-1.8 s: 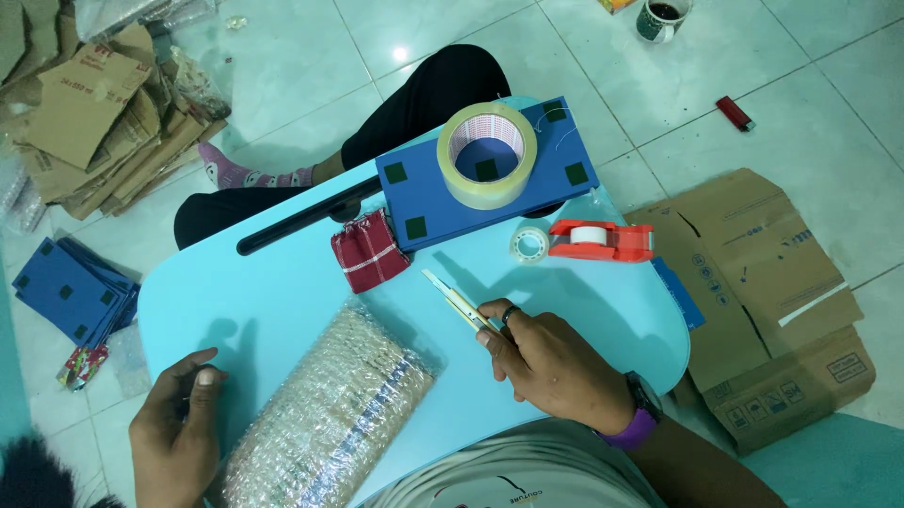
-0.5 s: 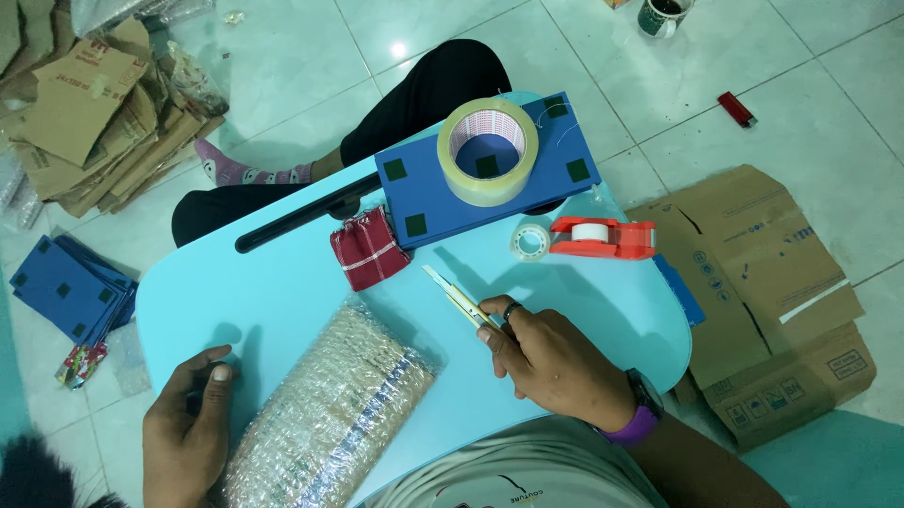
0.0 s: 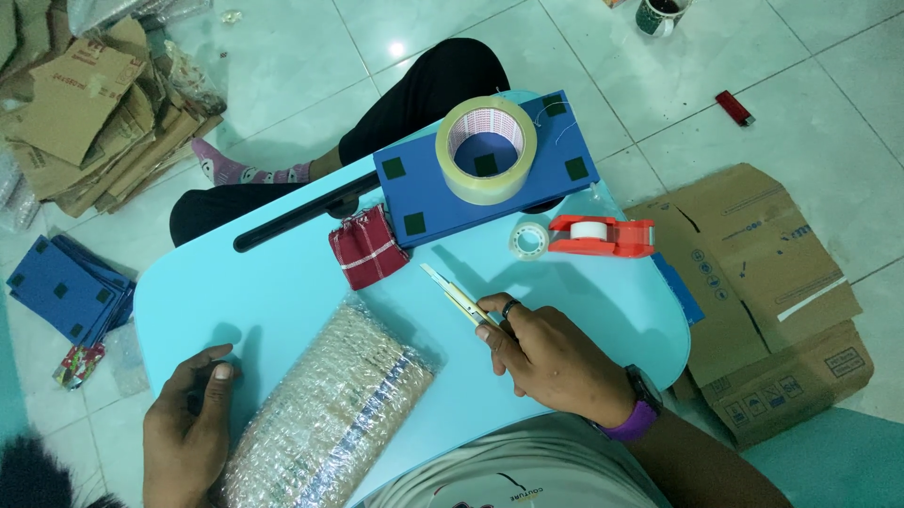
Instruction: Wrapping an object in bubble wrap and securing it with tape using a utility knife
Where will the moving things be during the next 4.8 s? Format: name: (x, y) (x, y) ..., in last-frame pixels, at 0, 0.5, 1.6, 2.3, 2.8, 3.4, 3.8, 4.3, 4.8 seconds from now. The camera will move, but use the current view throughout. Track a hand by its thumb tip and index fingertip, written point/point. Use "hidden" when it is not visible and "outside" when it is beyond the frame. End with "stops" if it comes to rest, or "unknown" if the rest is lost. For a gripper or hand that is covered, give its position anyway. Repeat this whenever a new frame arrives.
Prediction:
yellow utility knife: (462, 301) (468, 311) (455, 325) (467, 318) (469, 389) (451, 389) (447, 386) (465, 402) (475, 405)
bubble-wrapped cardboard package: (326, 412) (326, 412) (316, 459) (310, 407) (319, 391) (326, 384) (328, 382) (333, 382) (337, 380)
left hand: (223, 368)/(229, 350) (234, 381)/(240, 349) (340, 429)/(301, 415) (419, 407)/(353, 373) (405, 377)/(379, 333) (418, 364)/(382, 325) (420, 359)/(385, 326) stops
right hand: (482, 331)/(478, 318) (495, 343)/(496, 353) (476, 367)/(470, 330) (484, 362)/(482, 327) (485, 437)/(488, 407) (474, 452)/(474, 402) (472, 451)/(465, 409) (487, 460)/(495, 448) (500, 464)/(522, 479)

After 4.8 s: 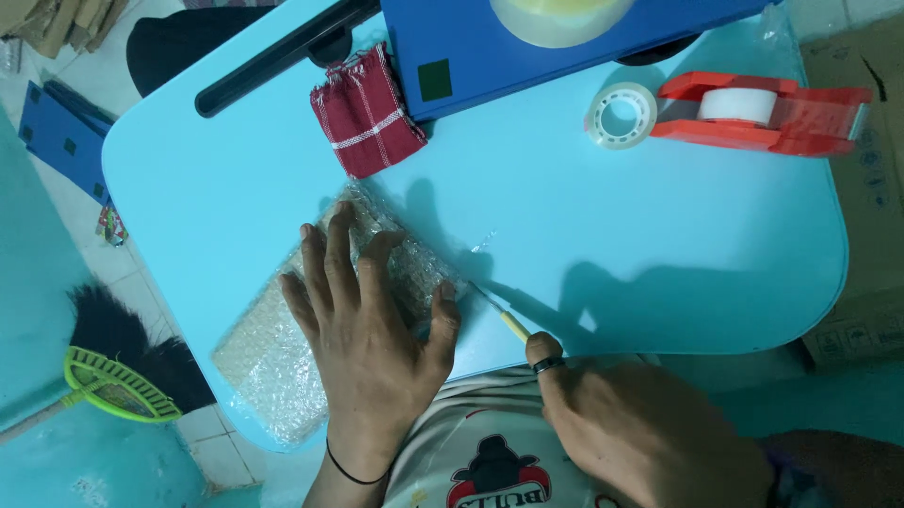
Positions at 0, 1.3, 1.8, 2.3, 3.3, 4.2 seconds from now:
yellow utility knife: (516, 327) (544, 321) (451, 246) (451, 232) (514, 169) (458, 320)
bubble-wrapped cardboard package: (336, 310) (339, 312) (338, 337) (330, 336) (329, 339) (313, 343)
clear plastic wrap scraps: (484, 241) (484, 241) hidden hidden (509, 211) (504, 209)
left hand: (449, 287)/(400, 238) (448, 292)/(397, 240) (449, 337)/(406, 279) (448, 337)/(405, 281) (450, 343)/(405, 281) (415, 306)/(373, 241)
right hand: (539, 403)/(562, 415) (570, 420)/(555, 340) (464, 304)/(474, 248) (441, 294)/(478, 225) (519, 233)/(553, 208) (451, 367)/(428, 306)

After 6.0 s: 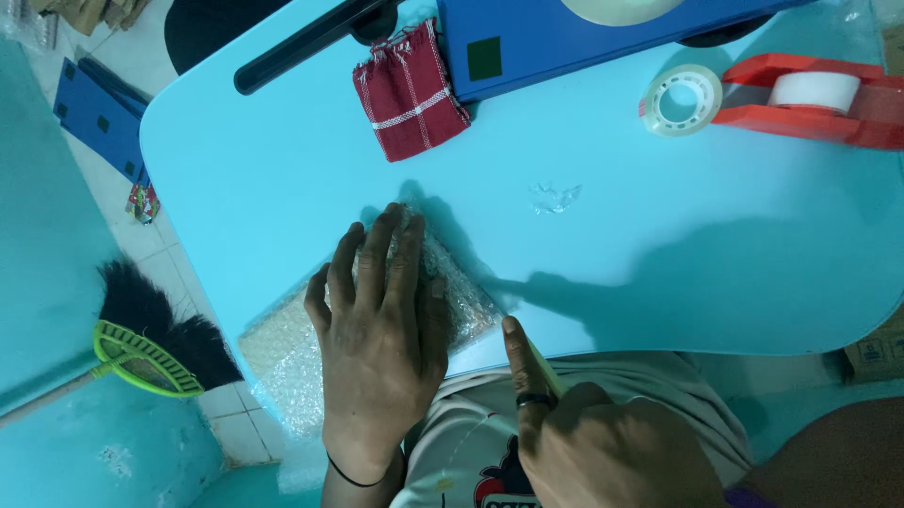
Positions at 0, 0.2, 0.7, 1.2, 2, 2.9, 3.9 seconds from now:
yellow utility knife: (548, 374) (574, 383) (483, 228) (497, 243) (529, 226) (585, 177) (589, 205)
bubble-wrapped cardboard package: (364, 322) (364, 324) (363, 335) (382, 338) (386, 358) (393, 353) (366, 334)
clear plastic wrap scraps: (554, 198) (554, 198) hidden hidden (486, 268) (558, 215) (558, 215)
left hand: (435, 289)/(413, 221) (447, 297)/(411, 223) (499, 370)/(404, 245) (494, 408)/(402, 262) (484, 460)/(398, 293) (495, 457)/(430, 289) (476, 473)/(434, 262)
right hand: (541, 467)/(534, 405) (556, 411)/(544, 328) (513, 296)/(508, 283) (468, 312)/(476, 277) (502, 269)/(510, 280) (580, 226)/(590, 213) (579, 246)/(583, 169)

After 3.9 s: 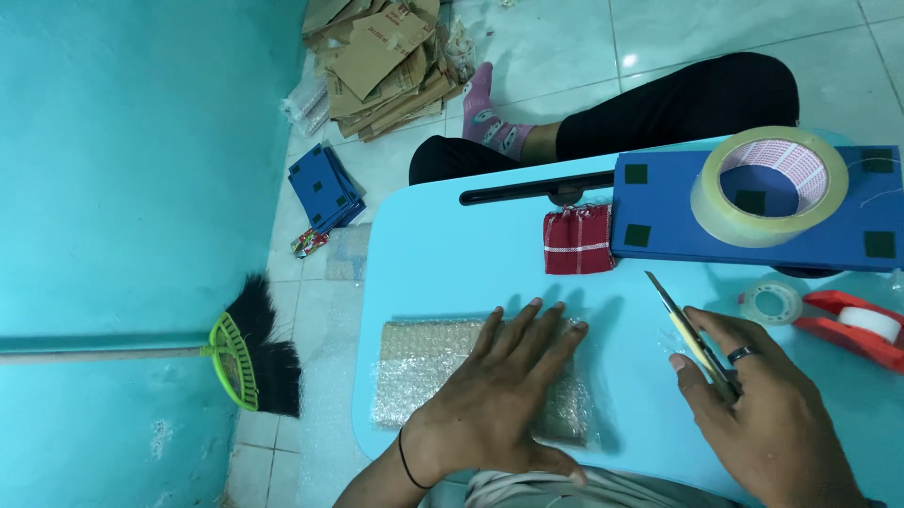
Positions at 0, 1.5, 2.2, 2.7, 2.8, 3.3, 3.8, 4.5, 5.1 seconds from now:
yellow utility knife: (692, 339) (354, 261) (367, 272) (414, 292) (418, 296) (404, 303) (566, 356) (709, 262) (736, 274)
bubble-wrapped cardboard package: (480, 381) (478, 371) (478, 371) (478, 371) (478, 371) (478, 371) (476, 380) (480, 374) (454, 314)
left hand: (582, 482)/(587, 326) (363, 271)/(366, 251) (381, 284)/(377, 266) (420, 306)/(416, 296) (423, 308)/(418, 300) (422, 315)/(424, 292) (564, 445)/(557, 338) (495, 450)/(512, 373) (454, 278)/(465, 270)
right hand: (680, 364)/(691, 314) (672, 359)/(667, 338) (664, 356)/(654, 341) (589, 333)/(610, 345) (603, 331)/(617, 339) (647, 310)/(646, 287) (571, 387)/(553, 341) (685, 294)/(682, 296) (726, 345)/(713, 299)

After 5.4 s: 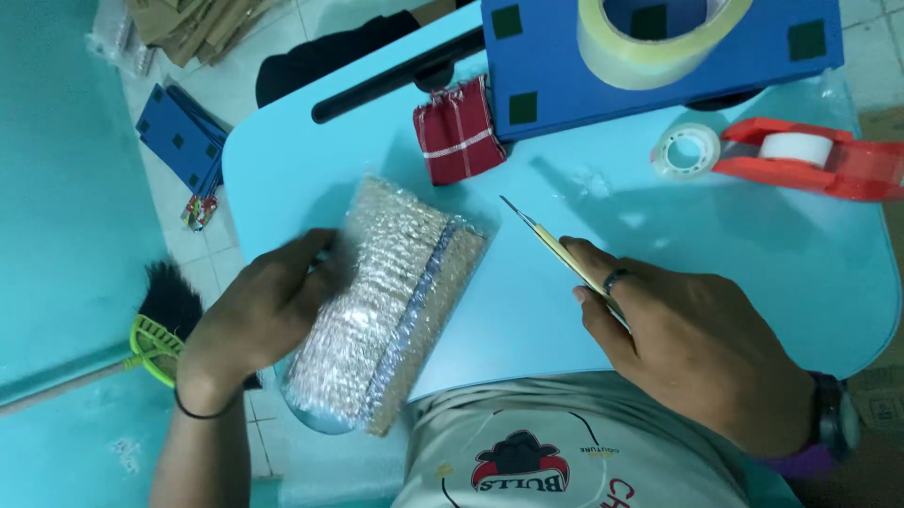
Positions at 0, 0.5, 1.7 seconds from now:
yellow utility knife: (568, 258) (594, 280) (479, 242)
bubble-wrapped cardboard package: (384, 303) (408, 327) (421, 335)
left hand: (333, 267)/(338, 225) (431, 294)/(404, 219) (463, 273)/(451, 211)
right hand: (586, 311)/(569, 236) (610, 326)/(598, 261) (514, 304)/(492, 255)

